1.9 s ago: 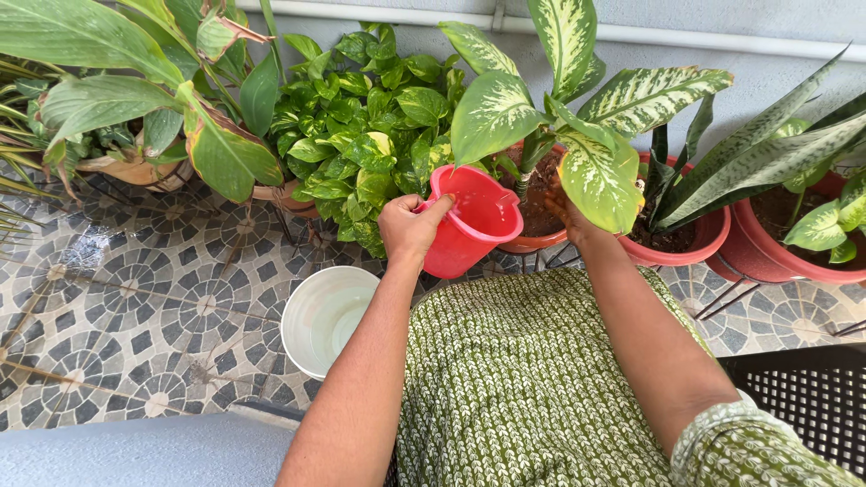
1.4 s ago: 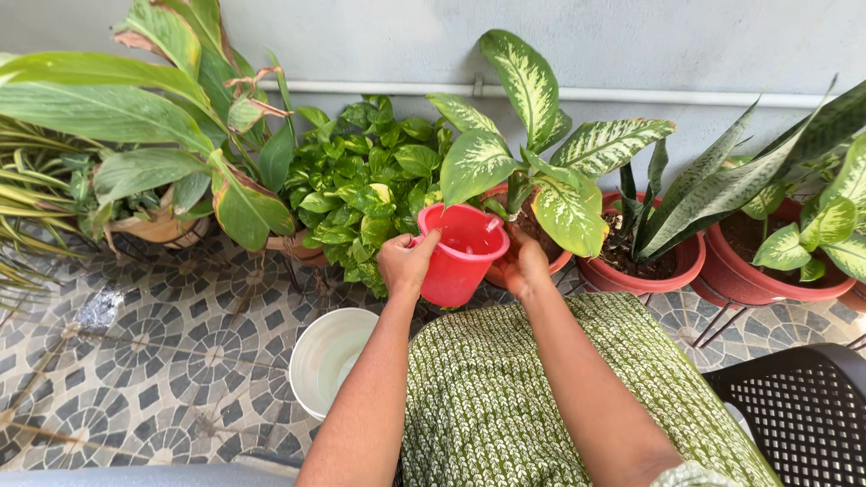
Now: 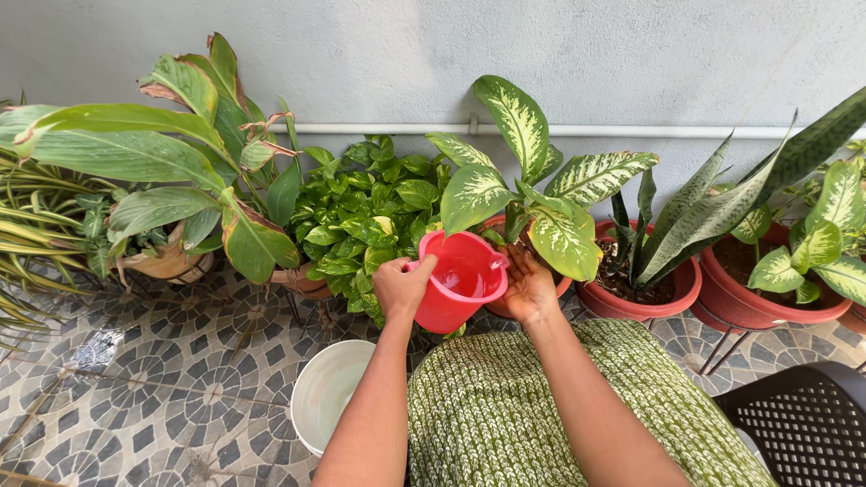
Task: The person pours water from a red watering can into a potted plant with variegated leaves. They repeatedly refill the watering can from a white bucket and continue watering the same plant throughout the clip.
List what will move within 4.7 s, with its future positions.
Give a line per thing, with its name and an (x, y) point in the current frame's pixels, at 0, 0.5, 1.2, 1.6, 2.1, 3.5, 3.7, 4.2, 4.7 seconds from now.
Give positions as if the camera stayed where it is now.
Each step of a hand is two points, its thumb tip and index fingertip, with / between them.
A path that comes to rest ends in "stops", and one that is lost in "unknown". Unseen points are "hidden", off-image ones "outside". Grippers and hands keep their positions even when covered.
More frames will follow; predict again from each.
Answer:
red plastic watering mug: (459, 280) (460, 291) (445, 272) (437, 265) (440, 267) (457, 276) (458, 276) (454, 277) (444, 259)
left hand: (430, 257)/(416, 278) (447, 266)/(427, 283) (420, 251)/(410, 275) (414, 247)/(405, 273) (417, 246)/(409, 272) (445, 255)/(428, 274) (447, 256)/(429, 278) (447, 256)/(431, 274) (419, 244)/(411, 270)
right hand: (528, 252)/(510, 248) (510, 273)/(507, 272) (504, 251)/(495, 247) (496, 191)/(487, 190) (510, 232)/(501, 236) (503, 261)/(498, 259) (503, 262)/(497, 261) (497, 271)/(489, 266) (494, 201)/(484, 199)

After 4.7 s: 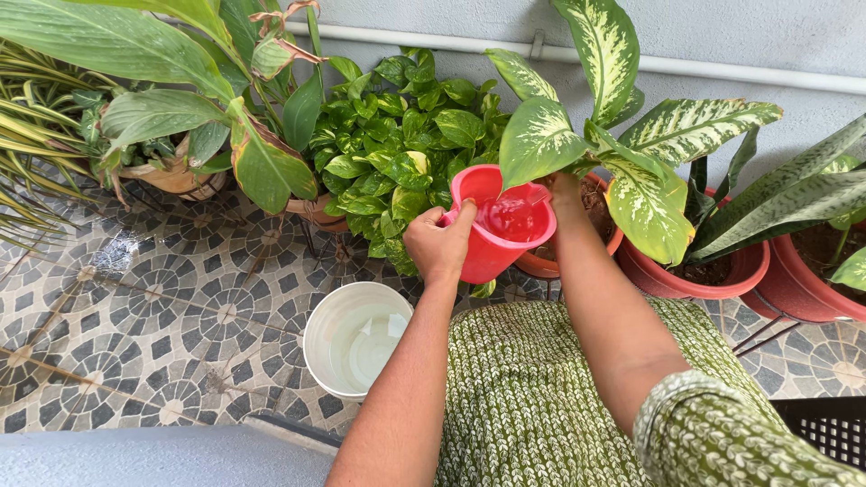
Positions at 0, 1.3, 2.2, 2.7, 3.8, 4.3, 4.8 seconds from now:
red plastic watering mug: (497, 223) (504, 241) (506, 243) (502, 238) (501, 231) (503, 236) (502, 238)
left hand: (468, 201)/(454, 232) (485, 212)/(465, 238) (496, 217)/(472, 241) (484, 209)/(463, 236) (484, 206)/(464, 233) (485, 210)/(462, 239) (492, 215)/(468, 238)
right hand: (553, 151)/(540, 148) (550, 220)/(542, 216) (543, 227)/(540, 222) (545, 230)/(542, 224) (605, 198)/(598, 191) (555, 221)/(552, 218) (545, 232)/(543, 230)

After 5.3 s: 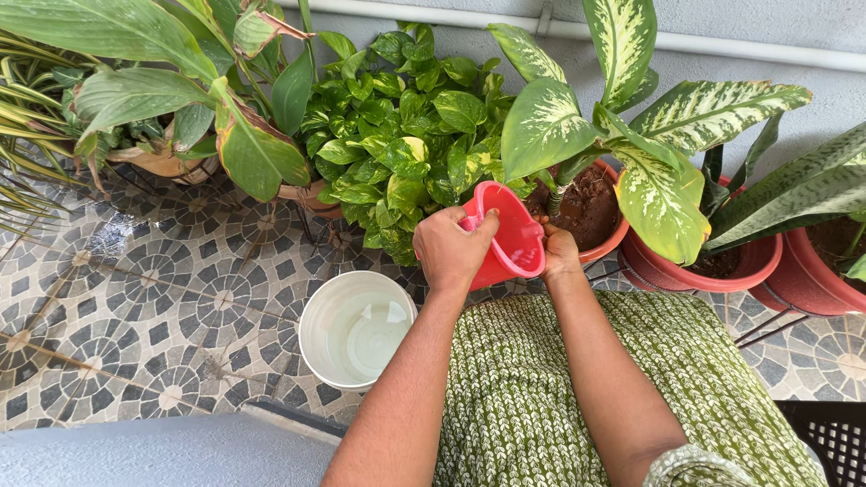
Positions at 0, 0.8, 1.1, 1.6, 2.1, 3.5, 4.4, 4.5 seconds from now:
left hand: (495, 212)/(469, 238) (477, 203)/(458, 233) (473, 205)/(456, 235) (479, 205)/(460, 236) (488, 211)/(464, 240) (477, 196)/(452, 231) stops
right hand: (542, 220)/(540, 218) (609, 158)/(600, 161) (613, 158)/(594, 151) (585, 210)/(578, 204) (551, 212)/(547, 211) (563, 180)/(553, 169) (562, 199)/(549, 194) (561, 205)/(546, 201)

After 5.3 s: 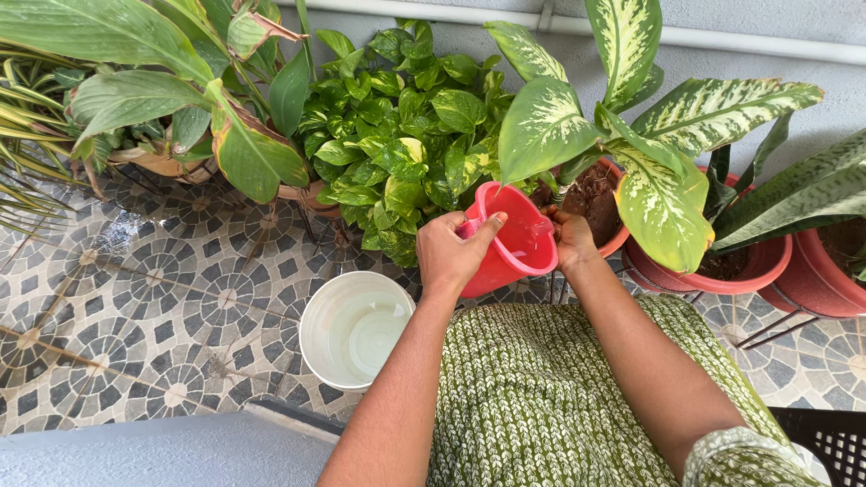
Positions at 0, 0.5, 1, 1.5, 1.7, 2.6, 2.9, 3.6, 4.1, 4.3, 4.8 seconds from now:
red plastic watering mug: (509, 238) (511, 237) (508, 239) (489, 222) (478, 218) (477, 224) (490, 230) (510, 239) (510, 237) (511, 237) (499, 221)
left hand: (503, 218)/(466, 249) (516, 224)/(472, 248) (511, 225)/(474, 246) (457, 201)/(441, 235) (449, 199)/(434, 233) (453, 203)/(437, 233) (471, 208)/(448, 239) (507, 223)/(471, 250) (514, 225)/(474, 250) (517, 226)/(474, 250) (471, 201)/(449, 238)
right hand: (553, 211)/(554, 210) (550, 212)/(550, 211) (547, 215)/(546, 215) (559, 192)/(552, 191) (557, 174)/(550, 171) (609, 215)/(596, 222) (586, 201)/(571, 203) (543, 210)/(535, 206) (538, 215)/(524, 210) (536, 218)/(519, 214) (566, 190)/(559, 185)

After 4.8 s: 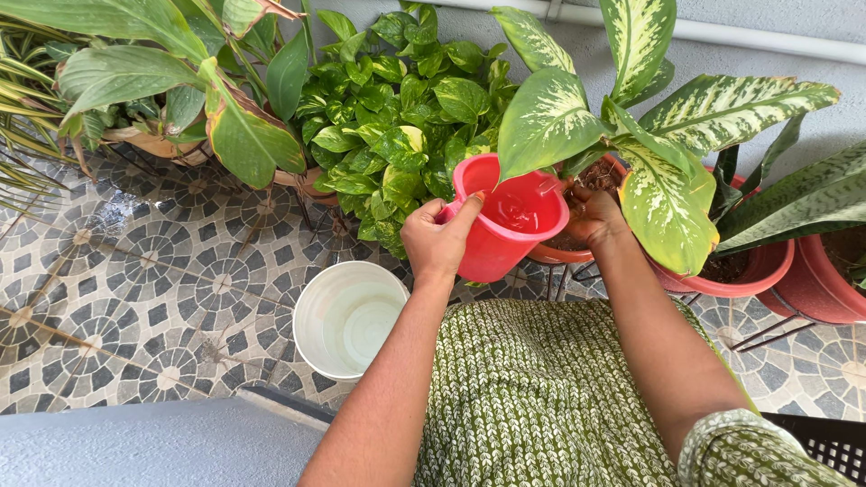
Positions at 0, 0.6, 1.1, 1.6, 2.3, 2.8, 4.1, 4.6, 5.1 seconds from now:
red plastic watering mug: (505, 216) (492, 214) (487, 218) (495, 222) (508, 228) (513, 228) (466, 238) stops
left hand: (477, 195)/(453, 233) (465, 195)/(442, 229) (466, 199)/(445, 228) (479, 202)/(450, 233) (505, 211)/(472, 236) (513, 212)/(478, 237) (433, 214)/(420, 242) (433, 208)/(419, 236) (438, 205)/(422, 233)
right hand: (573, 186)/(566, 181) (566, 185)/(547, 184) (586, 203)/(575, 204) (570, 194)/(559, 192) (541, 202)/(525, 198) (542, 201)/(530, 198) outside outside outside

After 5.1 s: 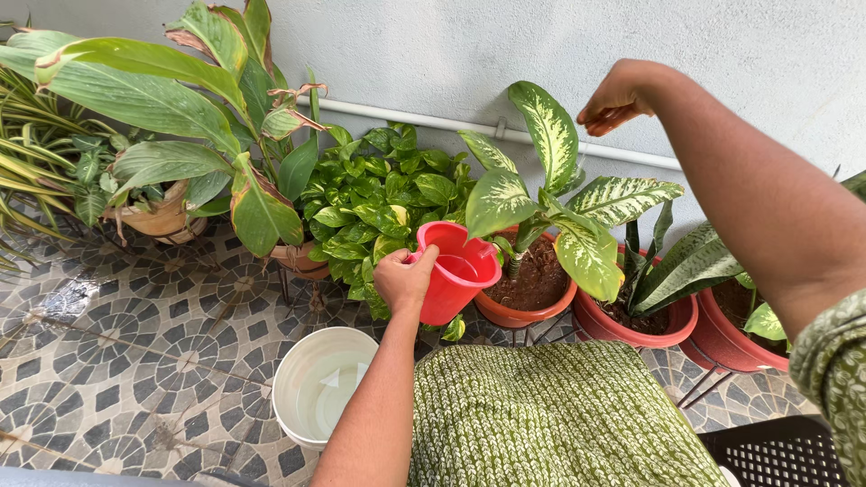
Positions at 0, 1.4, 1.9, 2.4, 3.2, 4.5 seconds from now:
red plastic watering mug: (453, 272) (471, 281) (476, 281) (466, 273) (445, 268) (442, 274)
left hand: (431, 247)/(418, 270) (460, 262)/(438, 278) (478, 266)/(460, 268) (438, 249)/(422, 271) (422, 246)/(408, 267) (424, 248)/(407, 268)
right hand: (581, 115)/(586, 119) (514, 268)/(507, 264) (507, 279)/(509, 279) (518, 267)/(518, 265) (523, 80)/(525, 74) (600, 139)/(593, 155)

